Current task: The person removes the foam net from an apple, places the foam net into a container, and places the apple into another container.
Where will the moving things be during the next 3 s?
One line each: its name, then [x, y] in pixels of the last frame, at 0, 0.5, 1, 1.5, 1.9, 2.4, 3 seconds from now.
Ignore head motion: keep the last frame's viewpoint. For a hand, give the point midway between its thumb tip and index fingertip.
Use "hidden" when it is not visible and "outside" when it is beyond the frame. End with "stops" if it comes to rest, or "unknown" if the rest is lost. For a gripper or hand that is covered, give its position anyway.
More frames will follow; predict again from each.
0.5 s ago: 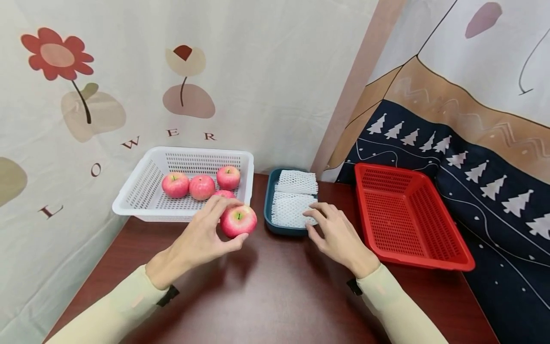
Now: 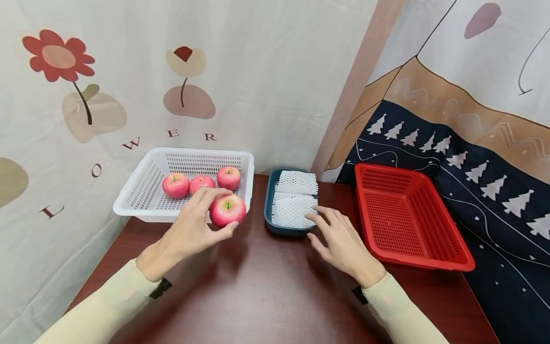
red apple with green stem: [228, 210] [220, 200] [213, 192] [207, 187] [202, 185] [200, 190] [195, 199]
left hand: [224, 210] [215, 199] [208, 190] [204, 186] [199, 185] [194, 189] [188, 199]
right hand: [300, 226] [305, 229] [311, 229] [317, 228] [319, 228] [321, 227] [332, 224]

